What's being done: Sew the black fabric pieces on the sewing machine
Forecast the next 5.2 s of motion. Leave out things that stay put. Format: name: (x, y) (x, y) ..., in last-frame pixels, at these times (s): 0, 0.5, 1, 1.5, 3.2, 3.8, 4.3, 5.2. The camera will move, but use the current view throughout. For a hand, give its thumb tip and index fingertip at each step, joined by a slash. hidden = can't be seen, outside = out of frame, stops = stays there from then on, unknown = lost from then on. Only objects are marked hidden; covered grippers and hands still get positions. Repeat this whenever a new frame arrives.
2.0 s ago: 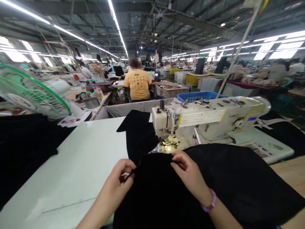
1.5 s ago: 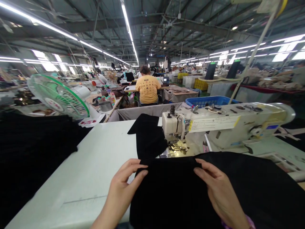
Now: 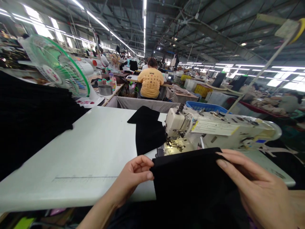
black fabric piece: (188, 184) (178, 174) (179, 171) (172, 169) (152, 169) (155, 170) (155, 166) (155, 135)
left hand: (155, 174)/(152, 167) (153, 168)/(148, 169) (151, 159)/(151, 160) (148, 154)/(143, 154) (157, 133)/(154, 132) (165, 141)/(164, 141) (165, 139)/(165, 136) (169, 160)/(173, 160)
right hand: (219, 162)/(218, 159) (209, 156)/(207, 156) (214, 159)/(212, 157) (207, 160)/(203, 156) (180, 201)/(181, 198) (183, 192)/(177, 192) (181, 189)/(175, 188) (185, 169)/(182, 164)

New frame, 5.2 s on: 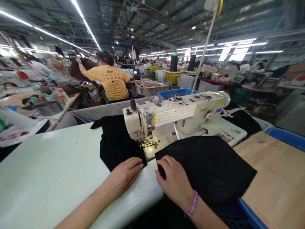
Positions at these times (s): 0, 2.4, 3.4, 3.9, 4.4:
black fabric piece: (119, 148) (114, 137) stops
black fabric piece: (207, 167) (135, 207) (129, 177) (132, 180) (135, 184)
left hand: (139, 171)/(146, 167) (108, 196)/(109, 203) (94, 184)/(102, 182) unknown
right hand: (160, 171)/(156, 167) (160, 167)/(157, 170) (152, 158)/(151, 160) unknown

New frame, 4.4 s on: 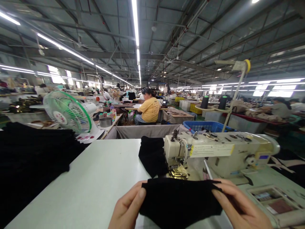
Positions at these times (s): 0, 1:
black fabric piece: (180, 202) (174, 203)
left hand: (146, 183)/(154, 182) (146, 177)/(145, 177)
right hand: (211, 189)/(212, 187) (206, 181)/(205, 178)

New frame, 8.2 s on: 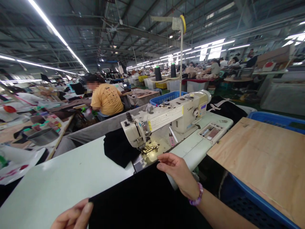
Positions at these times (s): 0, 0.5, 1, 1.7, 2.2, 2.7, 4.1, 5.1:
black fabric piece: (141, 204) (105, 207) (130, 209) (136, 198) (136, 192) (127, 189) (119, 163) (104, 186)
right hand: (157, 167)/(159, 160) (150, 188)/(155, 183) (167, 213)/(167, 215) (172, 196)/(164, 201) (169, 193)/(164, 200) (169, 194)/(164, 200) (150, 163)/(145, 164) (154, 171)/(147, 166)

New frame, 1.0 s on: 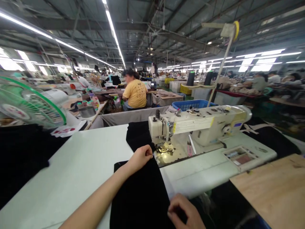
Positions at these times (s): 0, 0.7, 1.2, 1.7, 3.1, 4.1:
black fabric piece: (139, 194) (146, 188) (146, 182) (140, 175) (137, 150) (122, 164)
left hand: (151, 157)/(151, 157) (156, 150)/(155, 148) (154, 149)/(153, 145) (158, 178)/(162, 175) (156, 163)/(159, 160) (137, 173)/(144, 169)
right hand: (172, 217)/(171, 218) (181, 202)/(173, 203) (178, 197)/(172, 202) (178, 199)/(172, 202) (163, 161)/(159, 160) (166, 170)/(160, 162)

